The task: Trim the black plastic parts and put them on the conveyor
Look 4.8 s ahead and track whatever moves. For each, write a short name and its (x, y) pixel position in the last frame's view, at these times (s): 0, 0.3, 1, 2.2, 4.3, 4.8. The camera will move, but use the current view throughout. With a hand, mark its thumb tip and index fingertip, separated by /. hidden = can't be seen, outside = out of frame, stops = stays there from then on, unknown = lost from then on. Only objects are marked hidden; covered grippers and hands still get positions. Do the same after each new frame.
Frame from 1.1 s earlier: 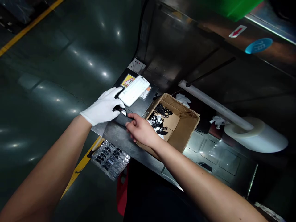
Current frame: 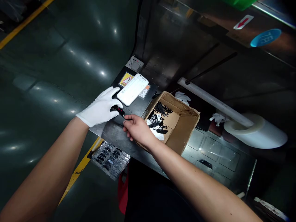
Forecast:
glossy black plastic part: (119, 111) (119, 111) (119, 110) (131, 127) stops
right hand: (123, 123)/(123, 118) (124, 122)/(124, 118) (129, 124)/(130, 118) unknown

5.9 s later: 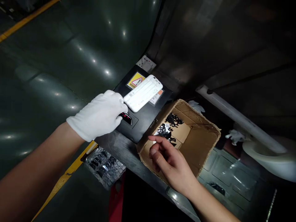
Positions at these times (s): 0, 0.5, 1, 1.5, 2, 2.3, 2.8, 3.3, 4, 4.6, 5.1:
glossy black plastic part: (126, 117) (124, 117) (123, 116) (142, 168) outside outside outside outside hidden hidden outside
right hand: (153, 149)/(149, 140) (169, 163)/(164, 154) (175, 171)/(168, 160) outside/(210, 201) unknown

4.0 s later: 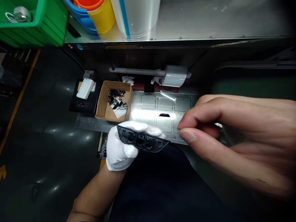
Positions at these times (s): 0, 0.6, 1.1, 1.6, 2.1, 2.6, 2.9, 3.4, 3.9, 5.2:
glossy black plastic part: (142, 140) (145, 132) (166, 140) (167, 113) (163, 110) stops
glossy black plastic part: (164, 115) (164, 115) (164, 115) (164, 115) (164, 115) (164, 115) (164, 115) (164, 115) (164, 115) (163, 129)
slim trimming knife: (194, 131) (194, 131) (194, 131) (194, 131) (194, 131) (199, 131) (196, 130) (169, 113) (168, 112) (188, 122)
left hand: (138, 150)/(144, 128) (148, 141)/(148, 121) (166, 144)/(165, 133) (170, 133)/(171, 131) (161, 136)/(162, 135) (165, 124)/(165, 124) (166, 132)/(166, 131) (160, 112)/(159, 109) (159, 112)/(159, 111) (163, 130)/(165, 128)
right hand: (184, 131)/(184, 134) (170, 133)/(170, 135) (175, 143)/(175, 146) (172, 115)/(172, 116) (168, 111)/(168, 111) (189, 134)/(192, 135) (190, 132)/(194, 131) (175, 115)/(171, 113) (175, 113)/(172, 112) (171, 129)/(167, 130)

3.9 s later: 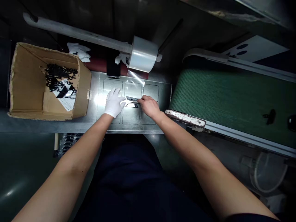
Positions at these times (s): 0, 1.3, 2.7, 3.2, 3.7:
glossy black plastic part: (132, 105) (127, 123) hidden hidden hidden
slim trimming knife: (136, 102) (152, 110) stops
left hand: (125, 102)/(125, 100) (125, 126)/(128, 123) (83, 119)/(82, 120) unknown
right hand: (142, 103)/(139, 102) (134, 124)/(131, 124) unknown

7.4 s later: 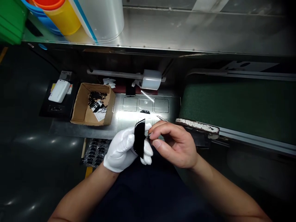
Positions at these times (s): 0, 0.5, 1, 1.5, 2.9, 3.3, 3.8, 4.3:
glossy black plastic part: (140, 138) (141, 134) (147, 133) (148, 140) (101, 134) (140, 131) (142, 131) (136, 138)
slim trimming knife: (162, 118) (162, 118) (162, 118) (162, 118) (162, 118) (163, 120) (162, 127) (147, 128)
hook-shaped black plastic sprue: (149, 136) (155, 132) (159, 130) (158, 134) hidden hidden hidden hidden
left hand: (132, 134)/(149, 127) (134, 130)/(151, 122) (136, 124)/(157, 124) (148, 142)/(156, 130) (95, 134)/(101, 127) (144, 129)/(149, 124) (146, 130)/(151, 119) (135, 138)/(148, 125)
right hand: (154, 142)/(152, 141) (159, 134)/(155, 127) (162, 136)/(161, 132) (159, 138)/(157, 135) (139, 118)/(141, 115) (162, 124)/(165, 120) (170, 132)/(161, 123) (155, 137)/(146, 135)

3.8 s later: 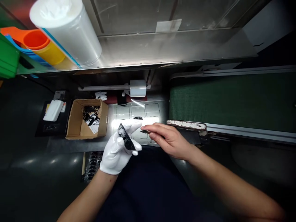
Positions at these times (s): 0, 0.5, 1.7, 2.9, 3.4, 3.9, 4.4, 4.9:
glossy black plastic part: (126, 138) (120, 145) hidden (107, 131) (107, 131) (97, 120) (77, 135) (123, 136)
slim trimming knife: (145, 131) (124, 136) (147, 128) hidden hidden hidden hidden hidden
left hand: (123, 136)/(130, 126) (111, 145)/(124, 132) (120, 135)/(135, 139) (133, 146)/(138, 146) (107, 150)/(113, 149) (97, 155)/(102, 152) (99, 136)/(107, 131) (125, 138)/(139, 135)
right hand: (151, 135)/(142, 128) (129, 142)/(124, 141) (146, 128)/(146, 125) (134, 134)/(135, 135) (112, 125)/(113, 120) (107, 124)/(108, 117) (103, 148)/(100, 128) (138, 129)/(133, 127)

